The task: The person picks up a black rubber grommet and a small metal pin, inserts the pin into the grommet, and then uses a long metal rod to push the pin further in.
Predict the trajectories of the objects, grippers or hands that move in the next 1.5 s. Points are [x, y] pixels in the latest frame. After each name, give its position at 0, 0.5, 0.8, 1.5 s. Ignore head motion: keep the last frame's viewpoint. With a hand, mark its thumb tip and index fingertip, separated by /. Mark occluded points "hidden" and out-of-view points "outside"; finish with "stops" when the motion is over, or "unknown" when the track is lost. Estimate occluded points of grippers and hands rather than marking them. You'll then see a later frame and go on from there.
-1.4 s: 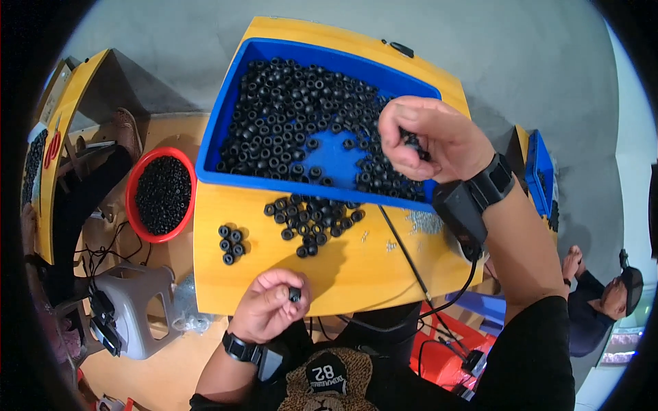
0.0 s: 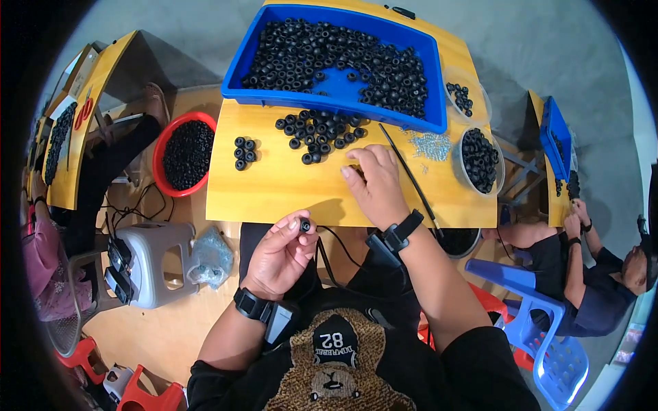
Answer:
black rubber grommet: [305, 225] [311, 230] [320, 242] [321, 247]
small black insert: hidden [374, 181] [373, 181] [389, 185]
left hand: [292, 223]/[305, 215] [297, 228]/[310, 221] [307, 242]/[319, 234] [308, 248]/[320, 237]
right hand: [344, 174]/[353, 159] [386, 204]/[385, 193] [382, 193]/[383, 184] [384, 192]/[388, 182]

